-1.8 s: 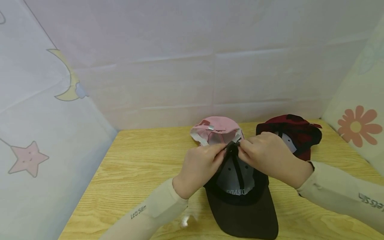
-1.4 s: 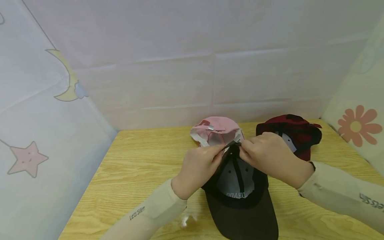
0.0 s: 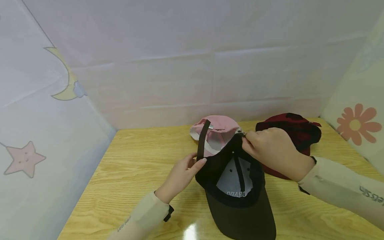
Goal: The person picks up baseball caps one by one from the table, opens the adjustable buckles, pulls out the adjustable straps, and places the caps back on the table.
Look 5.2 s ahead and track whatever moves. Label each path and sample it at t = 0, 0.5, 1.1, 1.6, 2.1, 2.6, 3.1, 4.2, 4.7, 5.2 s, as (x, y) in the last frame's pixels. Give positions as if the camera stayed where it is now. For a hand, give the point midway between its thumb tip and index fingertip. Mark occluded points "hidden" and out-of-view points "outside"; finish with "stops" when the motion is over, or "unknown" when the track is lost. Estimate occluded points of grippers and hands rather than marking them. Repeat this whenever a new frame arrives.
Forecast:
dark brown baseball cap: (236, 188) (236, 187) (237, 186) (238, 186) (236, 183) (230, 177) (225, 172) (218, 166) (215, 163) (214, 162)
left hand: (208, 157) (210, 179) (218, 200) (222, 198) (219, 194) (212, 188) (208, 185) (202, 178) (200, 176) (199, 174)
right hand: (257, 144) (258, 143) (262, 144) (262, 143) (262, 143) (259, 148) (257, 148) (258, 157) (251, 169) (248, 181)

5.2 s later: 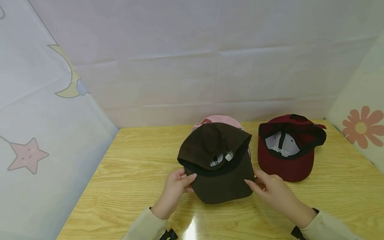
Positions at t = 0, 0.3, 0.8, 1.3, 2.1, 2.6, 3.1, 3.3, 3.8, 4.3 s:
dark brown baseball cap: (217, 163) (218, 163) (218, 165) (214, 163) (196, 155) (186, 151) (180, 150) (177, 149) (175, 151) (172, 152)
left hand: (201, 175) (201, 175) (206, 183) (208, 189) (192, 180) (185, 174) (179, 172) (176, 171) (174, 170) (169, 169)

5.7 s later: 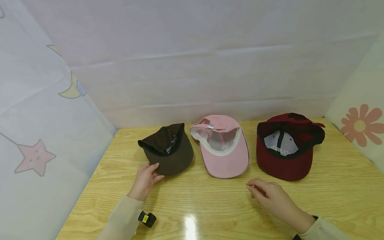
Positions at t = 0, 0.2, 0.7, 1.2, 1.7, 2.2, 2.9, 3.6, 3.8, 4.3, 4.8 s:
left hand: (162, 164) (162, 163) (164, 160) (165, 156) (164, 157) (153, 156) (157, 157) (163, 160) (164, 161) (167, 163) (170, 163)
right hand: (252, 189) (252, 189) (252, 189) (252, 190) (254, 183) (259, 169) (254, 164) (250, 162) (248, 163) (250, 162) (257, 163)

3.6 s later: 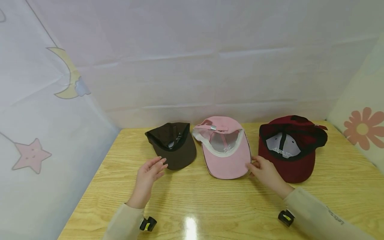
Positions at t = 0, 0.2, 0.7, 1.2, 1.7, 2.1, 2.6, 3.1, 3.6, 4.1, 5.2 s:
pink baseball cap: (224, 147) (224, 147) (225, 148) (230, 150) (230, 152) (229, 154) (227, 156) (227, 159) (224, 162) (223, 164) (221, 167)
left hand: (165, 160) (166, 161) (169, 163) (172, 163) (175, 161) (180, 160) (187, 157) (187, 155) (189, 152) (197, 154) (202, 157)
right hand: (252, 163) (250, 164) (252, 163) (259, 164) (264, 167) unknown

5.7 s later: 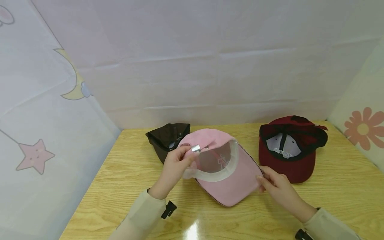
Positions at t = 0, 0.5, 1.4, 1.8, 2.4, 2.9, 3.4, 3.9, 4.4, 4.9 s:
pink baseball cap: (221, 167) (220, 163) (216, 166) (216, 166) (216, 167) (217, 168) (218, 166) (217, 153) (221, 156) (220, 159)
left hand: (201, 154) (204, 153) (203, 138) (203, 136) (206, 137) (208, 139) (212, 135) (212, 129) (218, 119) (219, 121)
right hand: (261, 176) (262, 171) (254, 167) (233, 142) (218, 137) (217, 136) (216, 129) (224, 118) (224, 116) (225, 120)

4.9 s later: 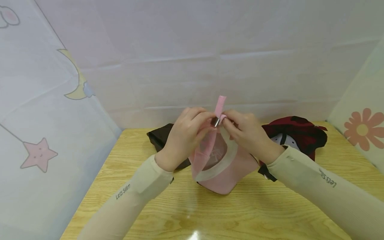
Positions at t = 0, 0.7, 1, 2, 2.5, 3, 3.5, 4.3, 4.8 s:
pink baseball cap: (220, 159) (218, 165) (217, 166) (219, 165) (218, 165) (219, 168) (220, 169) (222, 169) (223, 171)
left hand: (219, 122) (219, 131) (219, 134) (217, 131) (217, 134) (217, 137) (218, 136) stops
right hand: (225, 120) (222, 128) (221, 129) (223, 129) (221, 132) (218, 135) (225, 131) (223, 127) (224, 129)

